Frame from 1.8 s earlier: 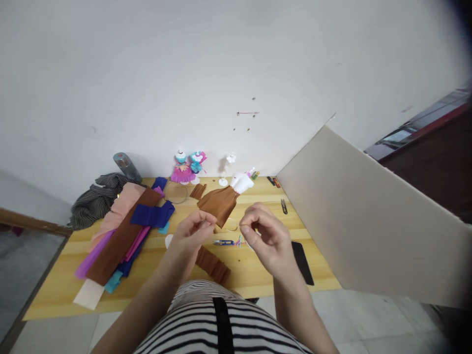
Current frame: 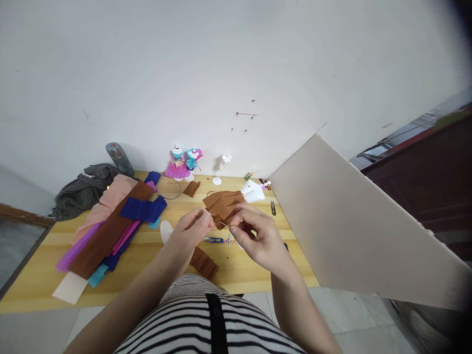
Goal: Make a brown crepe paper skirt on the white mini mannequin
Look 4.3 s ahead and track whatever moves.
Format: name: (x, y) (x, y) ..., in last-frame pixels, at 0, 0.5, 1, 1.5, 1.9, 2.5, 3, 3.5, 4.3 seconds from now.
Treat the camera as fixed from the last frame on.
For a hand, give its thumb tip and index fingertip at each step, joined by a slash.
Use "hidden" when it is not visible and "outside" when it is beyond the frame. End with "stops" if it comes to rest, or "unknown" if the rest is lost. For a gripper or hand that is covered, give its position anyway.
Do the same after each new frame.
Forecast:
white mini mannequin with brown paper skirt: (224, 205) (225, 206) (225, 204) (224, 205) (224, 206) (221, 204) (217, 195) (209, 187) (196, 181)
left hand: (213, 211)/(209, 228) (215, 211)/(209, 229) (213, 210)/(209, 227) (212, 212)/(210, 230) (211, 214)/(210, 231) (205, 206)/(205, 221) (207, 202)/(209, 211) (191, 188)/(200, 201) (176, 185)/(191, 197)
right hand: (231, 226)/(237, 237) (232, 223)/(233, 233) (231, 228)/(232, 236) (232, 223)/(232, 232) (231, 221)/(231, 231) (229, 242)/(233, 251) (205, 235)/(193, 232) (192, 244)/(182, 216) (188, 233)/(173, 219)

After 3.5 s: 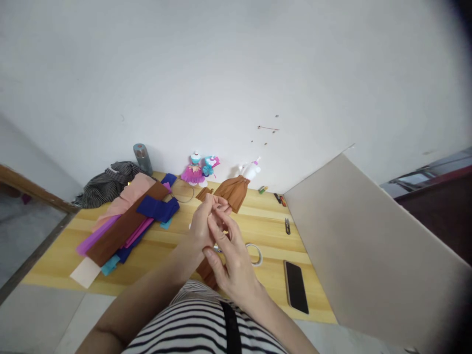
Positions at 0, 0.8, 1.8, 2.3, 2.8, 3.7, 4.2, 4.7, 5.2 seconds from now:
white mini mannequin with brown paper skirt: (232, 193) (221, 186) (220, 187) (223, 185) (222, 184) stops
left hand: (215, 192)/(222, 205) (202, 187)/(213, 200) (203, 192)/(216, 203) (194, 188)/(215, 201) unknown
right hand: (211, 245)/(207, 216) (209, 234)/(198, 218) (206, 224)/(214, 238) (217, 218)/(215, 230) (202, 232)/(212, 230) (203, 238)/(209, 235) (202, 239)/(206, 225) (219, 237)/(215, 238) (220, 230)/(218, 227)

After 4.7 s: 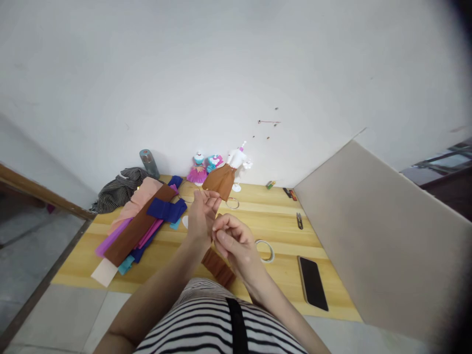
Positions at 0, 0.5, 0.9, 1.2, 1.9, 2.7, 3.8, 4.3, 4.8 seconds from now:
white mini mannequin with brown paper skirt: (221, 182) (219, 184) (221, 191) (231, 190) (231, 195) (228, 194) (231, 193) (224, 193) (222, 191)
left hand: (196, 186)/(211, 197) (208, 190)/(213, 200) (215, 202)/(213, 203) (235, 210)/(232, 205) (234, 216)/(234, 215) (230, 211)/(229, 213) (233, 210)/(232, 204) (228, 208)/(224, 204) unknown
right hand: (218, 231)/(216, 233) (220, 224)/(219, 222) (245, 211)/(246, 208) (242, 213)/(239, 214) (239, 216)/(236, 220) (247, 209)/(244, 199) (228, 219)/(222, 221) (217, 222)/(211, 229) (213, 226)/(216, 231)

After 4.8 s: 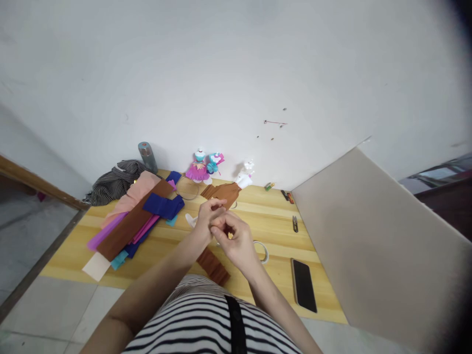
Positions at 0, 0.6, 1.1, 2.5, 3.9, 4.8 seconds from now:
white mini mannequin with brown paper skirt: (224, 191) (221, 189) (219, 188) hidden (225, 197) (270, 199)
small blue thread snips: hidden hidden hidden hidden (264, 215) (323, 177)
right hand: (215, 227)/(217, 233) (214, 223)/(217, 231) (212, 227)/(214, 234) (202, 234)/(210, 231) (252, 211)/(245, 215) (305, 166)/(294, 188)

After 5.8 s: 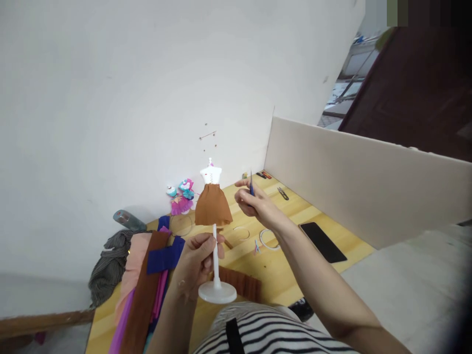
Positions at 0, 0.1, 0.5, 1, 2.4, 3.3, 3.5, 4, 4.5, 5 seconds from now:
white mini mannequin with brown paper skirt: (213, 209) (212, 210) (197, 210) (207, 207) (225, 211) stops
small blue thread snips: (251, 186) (253, 199) (250, 221) (238, 220) (242, 222) stops
left hand: (215, 236)/(222, 240) (216, 236)/(221, 239) (205, 236)/(207, 238) (211, 232)/(215, 234) (229, 236)/(227, 241) (230, 238)/(229, 243) stops
right hand: (237, 192)/(237, 188) (240, 206)/(244, 201) (242, 237)/(244, 231) (247, 221)/(238, 233) (247, 221)/(243, 234) (246, 223)/(244, 235) stops

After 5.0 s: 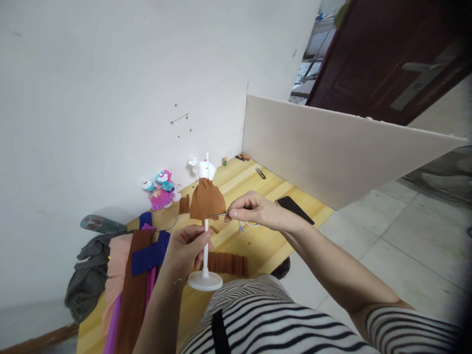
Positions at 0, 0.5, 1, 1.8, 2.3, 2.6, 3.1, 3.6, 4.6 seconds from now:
small blue thread snips: (224, 213) (223, 214) (223, 213) (241, 216) (231, 213) (234, 212) (234, 212) (233, 216) (224, 214)
right hand: (228, 214)/(227, 224) (228, 215)/(226, 223) (228, 214)/(226, 223) (243, 220)/(242, 225) (238, 214)/(234, 226) (241, 214)/(241, 224) (242, 213)/(243, 224) (234, 220)/(237, 228) (226, 216)/(227, 224)

